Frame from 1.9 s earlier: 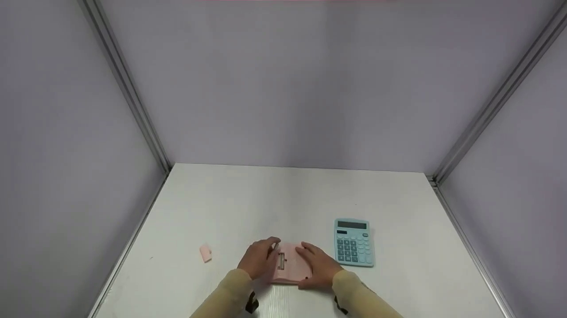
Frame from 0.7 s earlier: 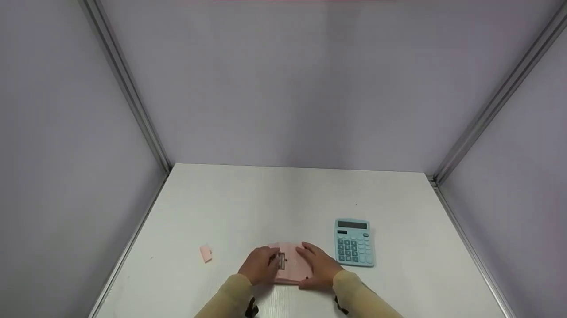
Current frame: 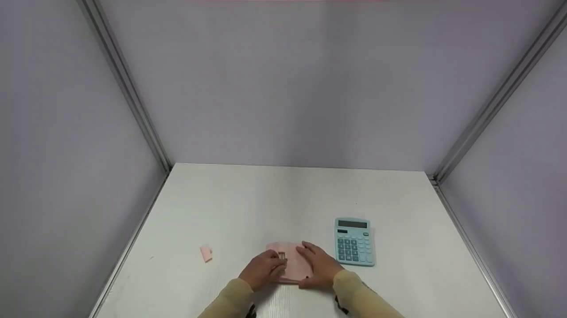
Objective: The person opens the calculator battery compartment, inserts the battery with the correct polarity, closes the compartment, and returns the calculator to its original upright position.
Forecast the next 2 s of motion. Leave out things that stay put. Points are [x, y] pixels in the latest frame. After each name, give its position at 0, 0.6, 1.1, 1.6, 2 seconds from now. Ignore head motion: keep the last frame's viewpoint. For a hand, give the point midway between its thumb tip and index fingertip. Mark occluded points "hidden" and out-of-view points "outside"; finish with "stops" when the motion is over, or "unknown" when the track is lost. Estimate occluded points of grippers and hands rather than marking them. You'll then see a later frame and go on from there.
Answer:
left hand: [283, 265] [283, 266] [283, 253] stops

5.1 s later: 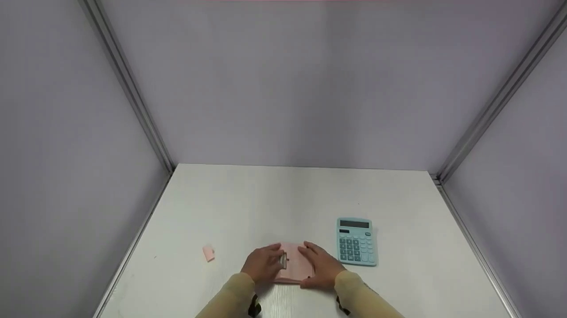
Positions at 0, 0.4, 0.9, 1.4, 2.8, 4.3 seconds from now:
left hand: [282, 258] [282, 259] [282, 258] [282, 259] [281, 258] [247, 245]

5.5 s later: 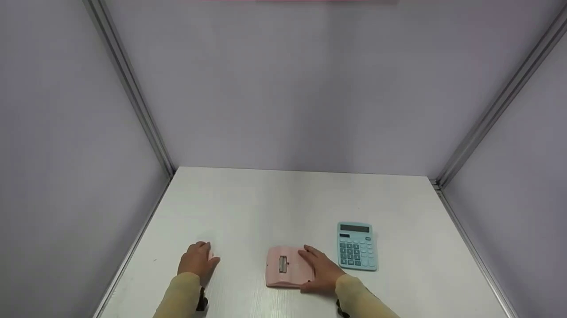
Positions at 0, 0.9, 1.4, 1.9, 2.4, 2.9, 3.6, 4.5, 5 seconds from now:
small pink battery cover: hidden [209, 255] [213, 254] [227, 252] [241, 253] [255, 255] [280, 263] [284, 266] [286, 265]
left hand: [212, 251] [210, 254] [214, 252] [228, 252] [247, 251] [262, 256] [284, 265] [288, 271] [289, 268]

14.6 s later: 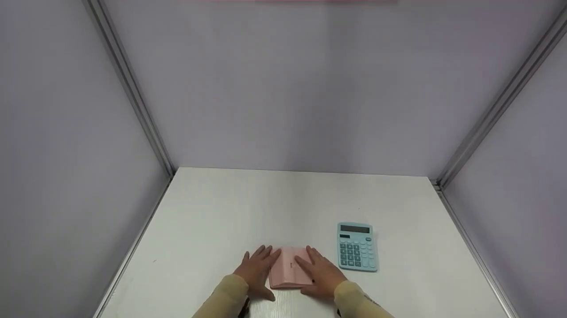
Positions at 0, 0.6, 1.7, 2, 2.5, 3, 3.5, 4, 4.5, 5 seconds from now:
pink calculator: [291, 268] [290, 267] [286, 254] [287, 249] [289, 248] [289, 251] [288, 251] [288, 253] [285, 255] [282, 253]
small pink battery cover: [285, 265] [285, 265] [280, 248] [281, 244] hidden hidden hidden hidden hidden hidden
left hand: [277, 275] [279, 271] [274, 252] [273, 246] [273, 242] [275, 251] [275, 260] stops

